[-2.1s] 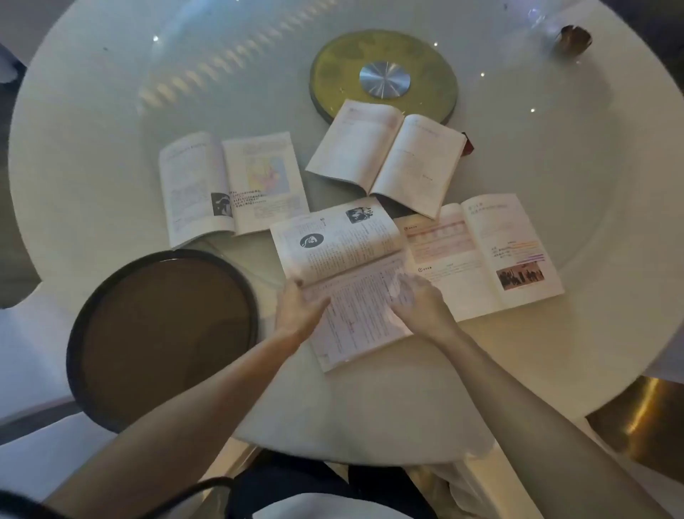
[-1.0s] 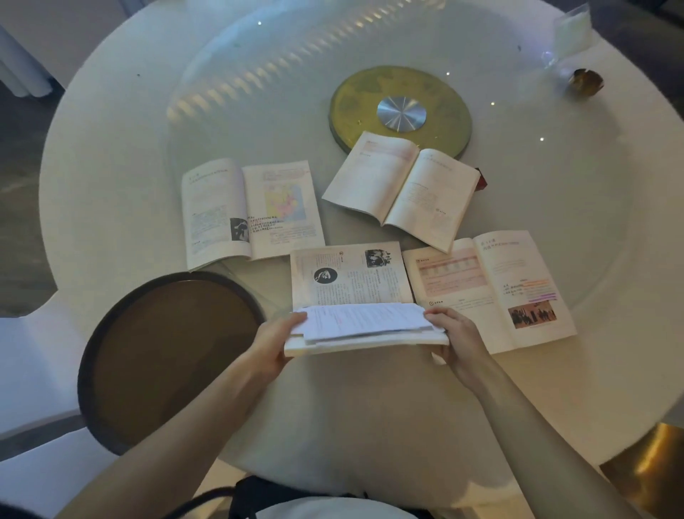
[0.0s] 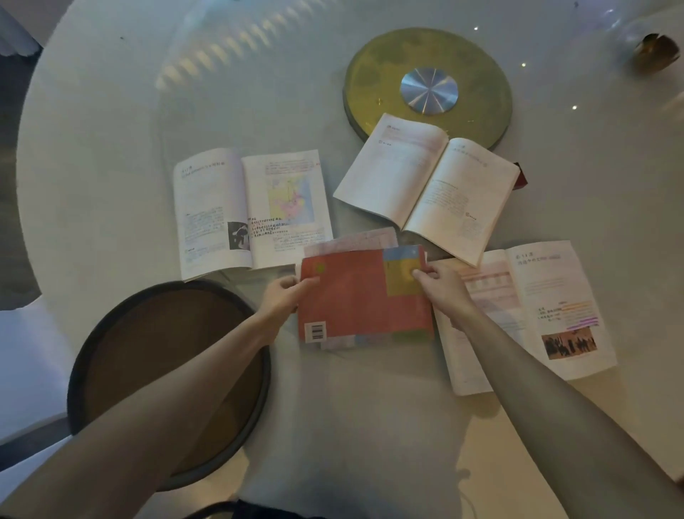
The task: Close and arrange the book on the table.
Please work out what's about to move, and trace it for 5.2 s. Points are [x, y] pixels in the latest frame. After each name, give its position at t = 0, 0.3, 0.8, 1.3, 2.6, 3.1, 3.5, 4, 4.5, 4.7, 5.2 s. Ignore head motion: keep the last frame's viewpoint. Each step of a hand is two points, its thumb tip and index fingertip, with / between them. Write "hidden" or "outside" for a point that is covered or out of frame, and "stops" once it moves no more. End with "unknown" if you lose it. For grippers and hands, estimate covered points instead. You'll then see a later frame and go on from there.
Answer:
world history textbook with warship cover: [366, 292] [366, 299] [367, 301] [366, 300] [369, 340] [371, 353] [367, 356] [365, 354] [363, 355] [364, 351] [365, 348]
left hand: [317, 275]/[320, 284] [329, 282]/[328, 280] [327, 271]/[305, 264] [340, 266]/[336, 261] [354, 341]/[351, 332] [379, 377]/[379, 344] [349, 386]/[352, 352] [346, 392]/[338, 358] [347, 398]/[324, 347] [340, 428]/[338, 362] [331, 395]/[343, 353]
right hand: [417, 266]/[414, 273] [414, 268]/[416, 263] [412, 286]/[419, 263] [411, 328]/[410, 326] [385, 333]/[386, 334] [364, 330]/[369, 333] [357, 339]/[361, 353] [366, 334]/[371, 349] [373, 331]/[374, 343] stops

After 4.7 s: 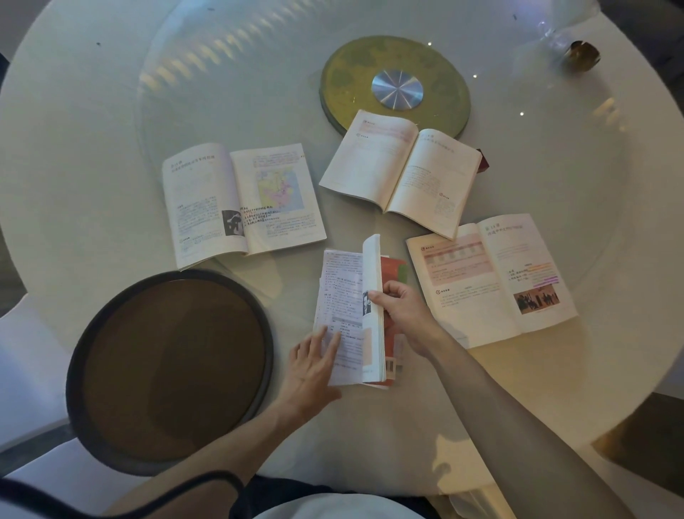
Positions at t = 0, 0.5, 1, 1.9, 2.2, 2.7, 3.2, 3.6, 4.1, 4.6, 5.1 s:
world history textbook with warship cover: [360, 317] [361, 313] [357, 313] [397, 293] [378, 285] [384, 261] [394, 258] [391, 261] [390, 261] [369, 278] [359, 286]
left hand: [343, 393]/[336, 332] [332, 363]/[340, 323] [300, 332]/[307, 336] [362, 301]/[356, 284] [346, 286]/[343, 276] [339, 266]/[337, 260] [382, 219]/[369, 229] [368, 226]/[364, 235] [369, 251]/[357, 242] [336, 261]/[338, 262] [323, 277]/[321, 267]
right hand: [369, 291]/[375, 302] [367, 294]/[373, 304] [335, 301]/[341, 310] [399, 288]/[389, 287] [406, 294]/[401, 292] [413, 277]/[405, 263] [438, 243]/[428, 236] [442, 236]/[429, 237] [427, 253]/[421, 243] [409, 275]/[409, 295] [402, 292]/[402, 287]

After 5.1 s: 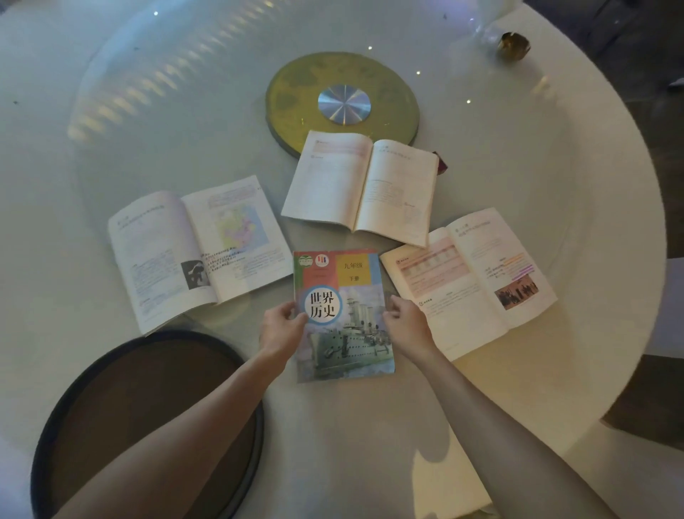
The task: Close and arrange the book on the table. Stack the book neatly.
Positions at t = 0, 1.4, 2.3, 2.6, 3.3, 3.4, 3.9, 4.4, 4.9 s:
Chinese history textbook with horse chariot cover: [473, 280] [477, 281] [472, 314] [472, 318] [348, 316] [345, 315] [351, 315] [355, 323] [355, 323]
left hand: [303, 313]/[300, 302] [447, 337]/[447, 333] [507, 344]/[505, 360] [434, 327]/[419, 321] [309, 334]/[308, 326] [306, 339]/[303, 327] [263, 315]/[254, 310] [146, 285]/[119, 296] [144, 303]/[140, 305]
right hand: [387, 312]/[386, 306] [540, 291]/[540, 295] [498, 321]/[485, 317] [499, 325]/[492, 307] [378, 320]/[376, 312] [378, 319]/[379, 311] [366, 297]/[386, 286] [264, 249]/[279, 241] [252, 244]/[276, 236]

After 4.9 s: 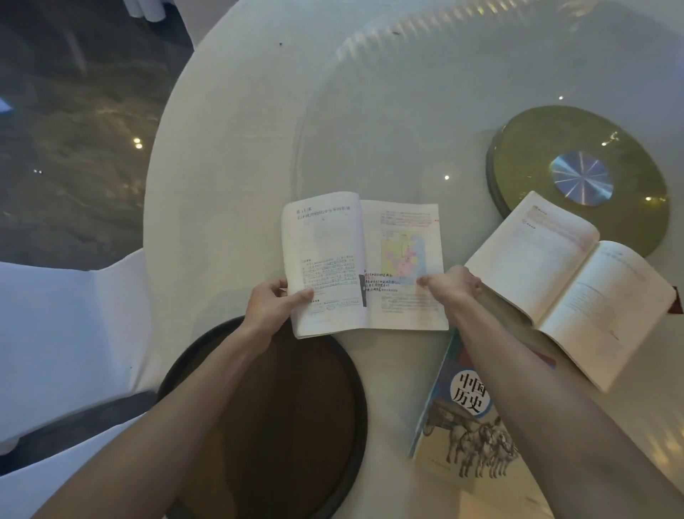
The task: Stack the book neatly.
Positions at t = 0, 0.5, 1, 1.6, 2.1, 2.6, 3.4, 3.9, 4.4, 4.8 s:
Chinese history textbook with golden relief cover: [364, 266] [390, 272] [427, 328] [467, 394] [459, 394] [443, 405] stops
world history textbook with plain beige front: [570, 287] [570, 287] [570, 287] [570, 287] [570, 287] [572, 287] [586, 294] [658, 322] [610, 362] [548, 413]
left hand: [311, 291]/[303, 287] [372, 276]/[377, 275] [391, 337]/[380, 327] [442, 416]/[444, 397] [454, 395]/[443, 373] [506, 274]/[481, 251] [519, 267]/[517, 266] [674, 335]/[650, 339] [563, 359]/[527, 339] [512, 397]/[511, 391]
right hand: [421, 281]/[443, 283] [420, 292]/[416, 275] [486, 374]/[476, 346] [531, 454]/[523, 442] [534, 444]/[530, 445] [634, 352]/[639, 370] [649, 357]/[657, 344] outside [680, 446]/[681, 395] [609, 456]/[585, 438]

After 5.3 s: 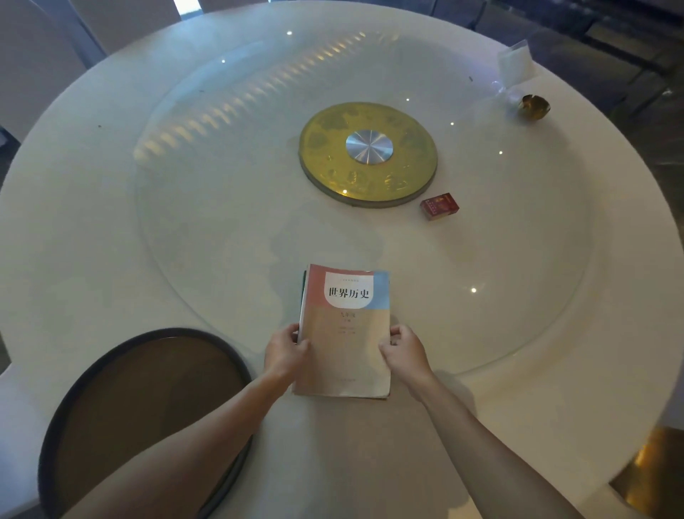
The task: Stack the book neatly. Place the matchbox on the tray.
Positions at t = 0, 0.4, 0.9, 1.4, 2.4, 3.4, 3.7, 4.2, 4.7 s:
world history textbook with plain beige front: [344, 332] [343, 332] [342, 331] [344, 333] [356, 284] [355, 290] stops
small red matchbox: [439, 207] [439, 207] [439, 207] [439, 207] [439, 207] [439, 207] [439, 207] [438, 203] [407, 207]
left hand: [306, 340]/[307, 329] [303, 344]/[307, 337] [299, 339]/[311, 333] [305, 353]/[314, 351] [319, 309]/[327, 303] [352, 249]/[348, 237] [419, 215]/[408, 209] [430, 213]/[431, 211] [397, 207]/[387, 211]
right hand: [383, 339]/[384, 339] [385, 335]/[389, 336] [381, 339]/[375, 332] [386, 345]/[388, 351] [394, 300]/[394, 308] [424, 264]/[426, 266] [451, 229]/[460, 221] [448, 211]/[452, 211] [419, 213]/[421, 208]

